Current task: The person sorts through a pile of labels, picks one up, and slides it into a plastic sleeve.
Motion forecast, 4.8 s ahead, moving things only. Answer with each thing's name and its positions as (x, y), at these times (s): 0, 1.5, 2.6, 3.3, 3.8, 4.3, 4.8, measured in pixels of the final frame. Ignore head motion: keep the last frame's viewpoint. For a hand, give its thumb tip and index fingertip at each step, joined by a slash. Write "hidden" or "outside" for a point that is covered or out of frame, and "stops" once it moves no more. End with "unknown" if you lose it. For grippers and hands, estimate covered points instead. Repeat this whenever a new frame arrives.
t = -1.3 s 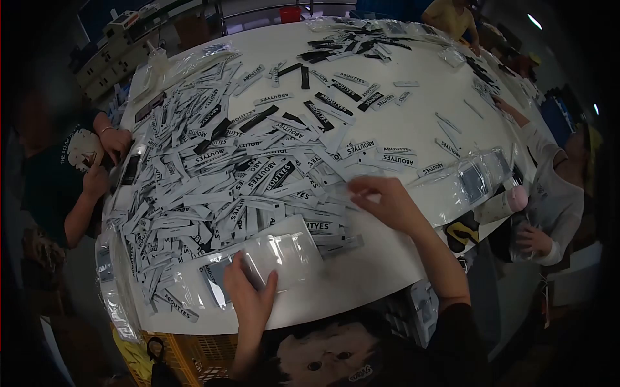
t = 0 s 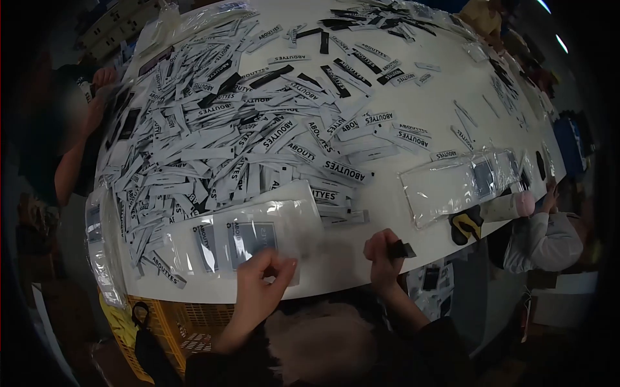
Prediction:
black and white label bunch: (399, 250) (356, 243) (292, 290) (397, 273) hidden hidden hidden
clear plastic sleeve: (269, 242) (295, 274) (294, 290) (396, 273) hidden hidden hidden
black and white label bunch: (335, 81) (335, 81) (335, 81) (335, 81) (332, 76) (371, 60) (401, 246)
left hand: (291, 263)/(282, 271) (311, 278)/(289, 244) (295, 271)/(293, 271) (313, 264)/(315, 254) (272, 243)/(248, 229) (268, 252)/(239, 230) (243, 256)/(241, 265)
right hand: (373, 240)/(371, 242) (321, 263)/(311, 253) (314, 269)/(308, 262) (427, 279)/(419, 263) (326, 84)/(333, 73) (362, 61)/(361, 60) (384, 231)/(383, 234)

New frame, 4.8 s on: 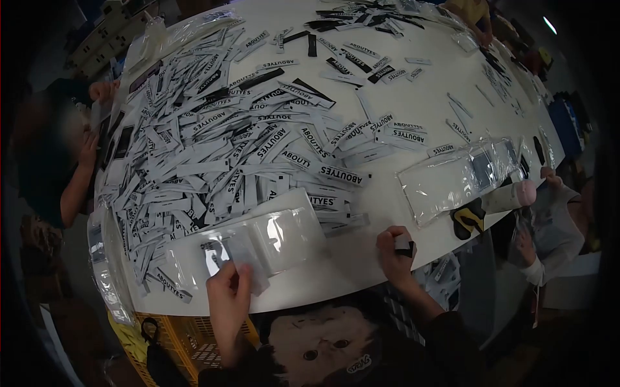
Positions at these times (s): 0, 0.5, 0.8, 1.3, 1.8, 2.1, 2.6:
black and white label bunch: (403, 247) (312, 241) (301, 253) (345, 254) (374, 258) (381, 256) (316, 284)
clear plastic sleeve: (242, 257) (261, 266) (254, 268) (311, 291) (297, 283) (294, 284) (310, 287)
left hand: (245, 268)/(244, 277) (293, 277)/(286, 277) (292, 276)/(283, 280) (342, 317)/(328, 293) (354, 295)/(325, 267) (350, 292)/(323, 267) (301, 269)/(301, 268)
right hand: (385, 233)/(384, 236) (295, 270)/(291, 258) (302, 262)/(294, 243) (323, 282)/(320, 267) (400, 246)/(388, 242) (400, 247)/(387, 244) (341, 269)/(336, 253)

